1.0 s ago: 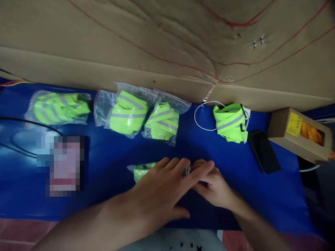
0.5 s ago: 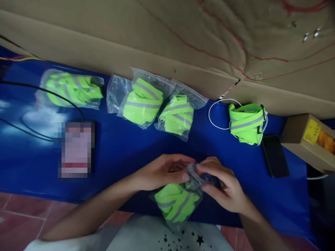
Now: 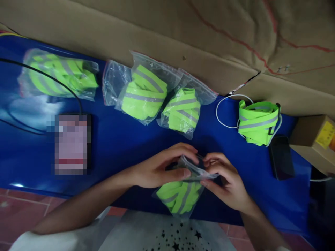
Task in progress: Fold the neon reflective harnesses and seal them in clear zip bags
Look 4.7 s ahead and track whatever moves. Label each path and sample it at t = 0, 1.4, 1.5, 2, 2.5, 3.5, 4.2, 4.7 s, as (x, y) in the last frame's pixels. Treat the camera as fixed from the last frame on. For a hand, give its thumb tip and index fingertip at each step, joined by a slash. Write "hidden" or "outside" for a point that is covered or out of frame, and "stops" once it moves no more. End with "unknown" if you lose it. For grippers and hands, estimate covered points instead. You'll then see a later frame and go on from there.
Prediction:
neon harness in clear zip bag: (182, 191) (188, 185) (188, 183) (187, 191) (187, 191) (188, 194) (189, 198) (190, 198)
left hand: (190, 173)/(196, 162) (194, 169)/(190, 142) (193, 169)/(190, 141) (194, 174)/(192, 145) (191, 162)/(191, 147) (192, 170)/(197, 154) (195, 173)/(201, 156) (196, 173)/(196, 171)
right hand: (202, 181)/(205, 178) (215, 168)/(218, 171) (212, 169)/(213, 168) (207, 170)/(209, 173) (209, 170)/(210, 172) (208, 173)/(208, 174) (204, 175)/(204, 175) (202, 178)/(202, 174)

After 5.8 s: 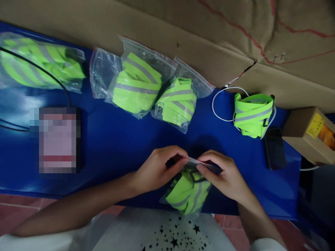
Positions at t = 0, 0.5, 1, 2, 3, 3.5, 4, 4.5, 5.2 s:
neon harness in clear zip bag: (188, 189) (188, 190) (187, 196) (184, 169) (213, 130) stops
neon reflective harness with black buckle: (254, 115) (254, 115) (254, 115) (254, 115) (254, 115) (254, 115) (254, 115) (258, 104) (232, 131)
left hand: (186, 160)/(188, 162) (190, 162)/(190, 163) (189, 168)/(190, 168) (175, 135)/(182, 129) (126, 96)/(114, 85) (135, 105)/(118, 86) (140, 111)/(120, 91) (142, 116)/(119, 93) (154, 135)/(130, 99)
right hand: (199, 167)/(197, 165) (199, 166)/(199, 165) (197, 170)/(196, 168) (200, 161)/(200, 150) (190, 173)/(187, 155) (200, 159)/(196, 153) (236, 141)/(235, 127) (245, 110)/(270, 96) unknown

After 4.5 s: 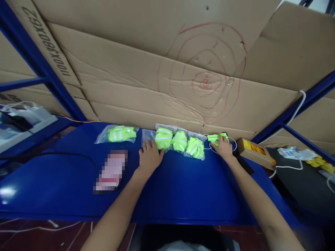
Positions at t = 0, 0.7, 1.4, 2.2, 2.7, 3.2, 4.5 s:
neon reflective harness with black buckle: (217, 139) (208, 150) (195, 167) (211, 162) (213, 161) (211, 160) (221, 179)
left hand: (162, 149)/(152, 140) (172, 151)/(165, 136) (188, 156)/(193, 158) (179, 148)/(196, 159) (177, 145)/(189, 152) (194, 174)/(189, 152) (206, 174)/(207, 160)

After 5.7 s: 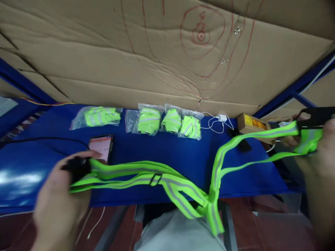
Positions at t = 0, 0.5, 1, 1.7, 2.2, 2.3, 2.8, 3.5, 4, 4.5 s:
neon reflective harness with black buckle: (202, 192) (178, 152) (187, 165) (183, 163) (181, 162) (181, 163) (182, 165) (186, 172) (182, 176) (188, 173)
right hand: (323, 119)/(291, 121) (323, 122)/(315, 130) (266, 148)/(271, 134) (204, 153)/(191, 136) (201, 154)/(189, 140) (201, 153)/(188, 140) (193, 157)/(183, 142) (194, 155)/(196, 133) (205, 166)/(187, 141) (202, 150)/(198, 155)

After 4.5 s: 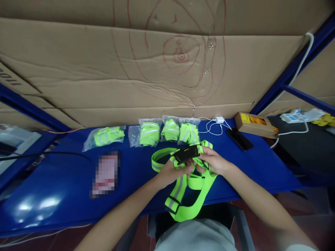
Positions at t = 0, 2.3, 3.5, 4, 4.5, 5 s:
right hand: (197, 154)/(195, 159) (188, 153)/(183, 135) (190, 157)/(178, 153) (188, 153)/(183, 142) (181, 160)/(183, 150) (183, 160)/(185, 162)

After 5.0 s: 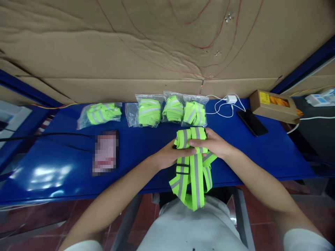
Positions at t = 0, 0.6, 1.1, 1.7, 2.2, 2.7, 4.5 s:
neon reflective harness with black buckle: (192, 163) (192, 162) (186, 161) (191, 156) (191, 154) (189, 152) (192, 153)
left hand: (199, 152)/(202, 144) (193, 158)/(210, 156) (191, 138)/(204, 153) (197, 150)/(203, 145) (200, 155)/(204, 149) (191, 153)/(195, 143) (193, 152)/(192, 143)
right hand: (188, 145)/(189, 146) (199, 137)/(195, 123) (195, 145)/(181, 138) (194, 137)/(188, 125) (196, 136)/(194, 124) (196, 144)/(181, 141) (186, 146)/(182, 132)

